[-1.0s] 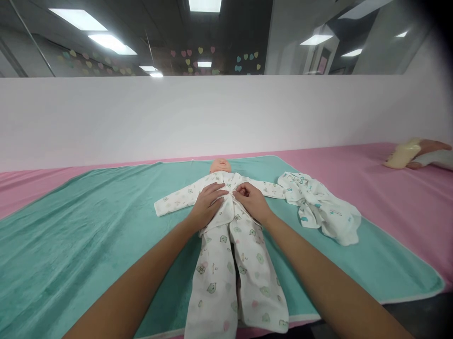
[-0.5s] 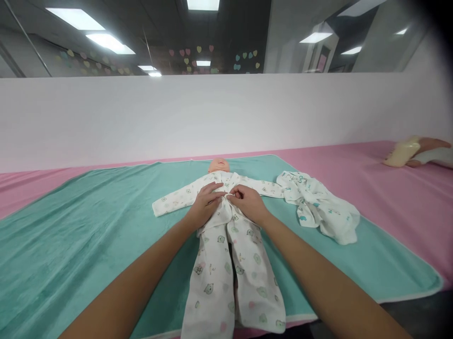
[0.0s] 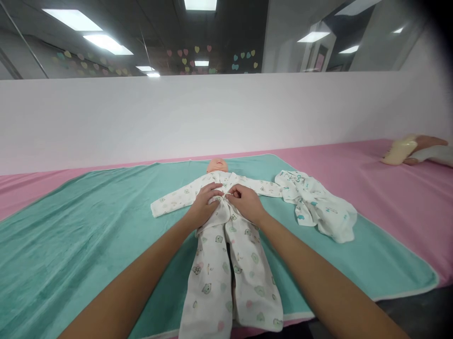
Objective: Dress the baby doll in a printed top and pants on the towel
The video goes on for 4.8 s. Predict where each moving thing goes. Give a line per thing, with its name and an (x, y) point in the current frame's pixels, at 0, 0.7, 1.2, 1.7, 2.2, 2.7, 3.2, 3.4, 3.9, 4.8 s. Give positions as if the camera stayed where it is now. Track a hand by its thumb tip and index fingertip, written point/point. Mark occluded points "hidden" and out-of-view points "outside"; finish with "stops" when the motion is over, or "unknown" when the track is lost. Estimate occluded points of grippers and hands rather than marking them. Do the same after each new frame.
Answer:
white printed baby top: (225, 193) (221, 187) (188, 195) (188, 198) (188, 203) (184, 202) (186, 204) (188, 210) (190, 214) (257, 191)
baby doll: (220, 186) (220, 186) (220, 186) (220, 186) (220, 188) (230, 186) (230, 188) (226, 188) (231, 187) (231, 187)
right hand: (229, 196)/(231, 198) (250, 186)/(251, 189) (278, 179)/(279, 180) (196, 193)/(196, 187) (195, 194)/(193, 188) (211, 181)/(209, 174) (210, 180)/(210, 172) (198, 194)/(199, 185) (195, 200)/(192, 194) (269, 186)/(271, 187)

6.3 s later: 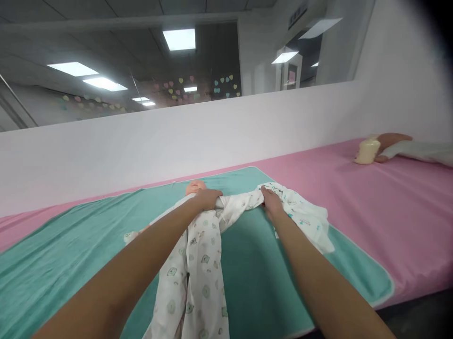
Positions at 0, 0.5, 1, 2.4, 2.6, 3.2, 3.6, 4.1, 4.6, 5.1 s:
white printed baby top: hidden (222, 212) (234, 220) (205, 226) stops
white printed baby pants: (193, 273) (193, 273) (193, 273) (185, 282) (184, 284) (184, 288) (182, 290) (176, 294) stops
baby doll: (196, 209) (169, 210) (181, 214) (171, 228) stops
left hand: (214, 206)/(221, 196) (186, 191)/(193, 185) (227, 210)/(220, 208) (173, 243)/(170, 246) (171, 244)/(170, 247) (149, 288)/(162, 262) (153, 285)/(137, 286) (134, 300)/(142, 300) (139, 298)/(146, 299) (139, 299)/(144, 301)

